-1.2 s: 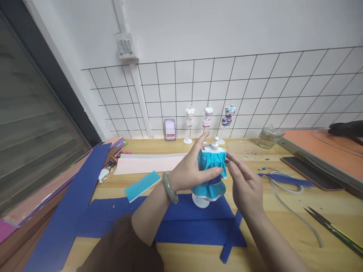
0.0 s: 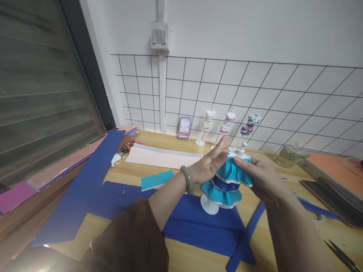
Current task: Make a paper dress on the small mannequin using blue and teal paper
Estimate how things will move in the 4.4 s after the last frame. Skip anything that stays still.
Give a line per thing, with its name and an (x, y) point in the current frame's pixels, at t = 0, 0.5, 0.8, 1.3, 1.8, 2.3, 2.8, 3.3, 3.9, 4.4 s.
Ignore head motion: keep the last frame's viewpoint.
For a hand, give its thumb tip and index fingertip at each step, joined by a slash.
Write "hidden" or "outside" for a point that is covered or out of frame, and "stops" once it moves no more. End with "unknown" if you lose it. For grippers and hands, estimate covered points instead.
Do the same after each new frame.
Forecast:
small mannequin in teal and blue paper dress: (227, 181) (232, 180) (232, 181) (231, 179) (240, 170) (245, 166) (240, 168) stops
left hand: (232, 156)/(232, 139) (240, 167)/(233, 162) (238, 167)/(234, 164) (244, 165)/(231, 162) (241, 155)/(231, 155) (247, 158)/(239, 154) (238, 157)/(234, 161) (237, 155)/(233, 160) (227, 157)/(235, 158) (225, 160)/(238, 162)
right hand: (232, 158)/(224, 160) (246, 157)/(237, 164) (245, 158)/(237, 165) (237, 157)/(233, 162) (249, 144)/(243, 150) (253, 142)/(249, 147) (249, 144)/(246, 152) (248, 144)/(245, 151) (252, 143)/(245, 146) (249, 144)/(238, 147)

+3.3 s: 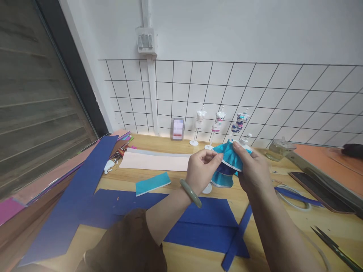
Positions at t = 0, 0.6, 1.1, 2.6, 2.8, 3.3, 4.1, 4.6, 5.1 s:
small mannequin in teal and blue paper dress: (227, 167) (227, 167) (226, 168) (218, 168) stops
left hand: (224, 154)/(221, 159) (216, 157)/(223, 157) (214, 160)/(225, 160) (218, 161)/(215, 151) (216, 155)/(215, 146) (218, 150)/(215, 146) (217, 152)/(212, 146) (216, 149)/(214, 148) (219, 150)/(223, 154)
right hand: (233, 142)/(232, 149) (237, 142)/(232, 144) (234, 143)/(226, 146) (216, 155)/(219, 140) (217, 155)/(217, 143) (221, 149)/(212, 147) (226, 147)/(217, 146) (224, 147)/(215, 147) (228, 145)/(218, 150)

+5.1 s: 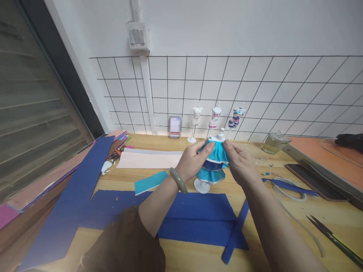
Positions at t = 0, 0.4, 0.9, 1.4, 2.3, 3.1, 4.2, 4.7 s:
small mannequin in teal and blue paper dress: (213, 163) (212, 163) (214, 162) (224, 163) (212, 162) (208, 161) stops
long narrow blue paper strip: (245, 208) (245, 208) (245, 208) (245, 208) (245, 208) (245, 208) (269, 197) (329, 218)
left hand: (215, 146)/(219, 150) (222, 155)/(218, 151) (215, 161)/(218, 147) (222, 159)/(218, 144) (204, 140)/(207, 134) (208, 142)/(206, 135) (207, 140)/(202, 128) (273, 211)/(272, 191)
right hand: (224, 140)/(214, 146) (218, 147)/(211, 152) (223, 143)/(213, 144) (234, 137)/(225, 140) (221, 146)/(215, 140) (238, 152)/(232, 144) (262, 217)/(253, 210) (268, 211)/(260, 206)

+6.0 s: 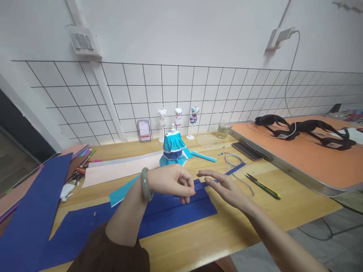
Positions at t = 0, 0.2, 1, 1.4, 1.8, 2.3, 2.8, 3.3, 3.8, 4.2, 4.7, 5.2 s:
long narrow blue paper strip: (230, 172) (228, 173) (206, 164) (202, 151) (192, 140) (192, 141) (190, 142) (190, 142) (198, 139) (199, 140) (201, 141) (193, 143)
left hand: (196, 196)/(191, 197) (190, 193)/(187, 194) (180, 159)/(175, 164) (168, 139)/(165, 144) (166, 138)/(163, 142) (165, 137)/(162, 141) (165, 138)/(162, 141) (165, 138)/(161, 141) (166, 138)/(164, 141) (165, 138)/(163, 141) (160, 137)/(159, 140) (160, 136)/(156, 131)
right hand: (207, 179)/(199, 177) (198, 184)/(194, 187) (213, 164)/(215, 168) (198, 139)/(204, 141) (191, 130)/(196, 134) (188, 133)/(189, 131) (185, 133)/(188, 131) (186, 132)/(188, 131) (192, 132)/(193, 130) (192, 133)/(192, 132) (193, 142)/(192, 140) (192, 145)/(189, 146)

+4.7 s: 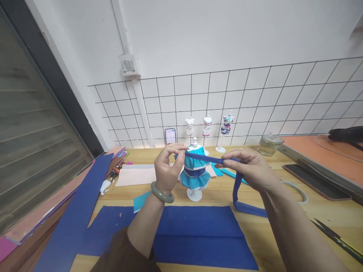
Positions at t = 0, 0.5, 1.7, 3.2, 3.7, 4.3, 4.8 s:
small mannequin in teal and blue paper dress: (195, 170) (195, 170) (195, 170) (195, 170) (195, 171) (216, 178) (219, 178)
long narrow blue paper strip: (238, 177) (224, 179) (228, 181) (246, 188) (248, 206) (244, 251) (244, 251)
left hand: (184, 153)/(182, 156) (183, 153)/(180, 147) (184, 152)/(178, 143) (179, 150)/(179, 144) (194, 156)/(190, 144) (219, 176)/(216, 156) (220, 175)/(220, 161)
right hand: (224, 163)/(223, 159) (223, 167)/(218, 166) (223, 169)/(221, 170) (224, 175)/(226, 179) (214, 202)/(212, 201) (228, 163)/(222, 156) (235, 156)/(229, 155)

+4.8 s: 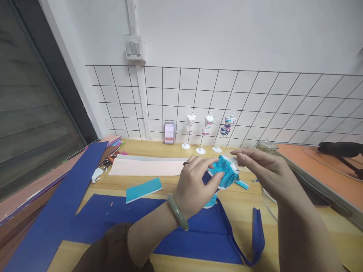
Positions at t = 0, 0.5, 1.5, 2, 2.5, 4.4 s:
small mannequin in teal and blue paper dress: (220, 177) (221, 178) (221, 178) (221, 179) (220, 179) (193, 185)
black and yellow-green snips: (350, 262) (350, 262) (350, 262) (350, 262) hidden (322, 241)
left hand: (222, 174)/(223, 160) (218, 174)/(224, 170) (215, 173)/(221, 170) (214, 171)/(218, 169) (213, 172)/(220, 168) (205, 162)/(200, 152)
right hand: (238, 156)/(231, 155) (234, 160)/(226, 160) (234, 160)/(225, 158) (232, 160)/(224, 159) (235, 167)/(225, 163) (316, 240)/(318, 249)

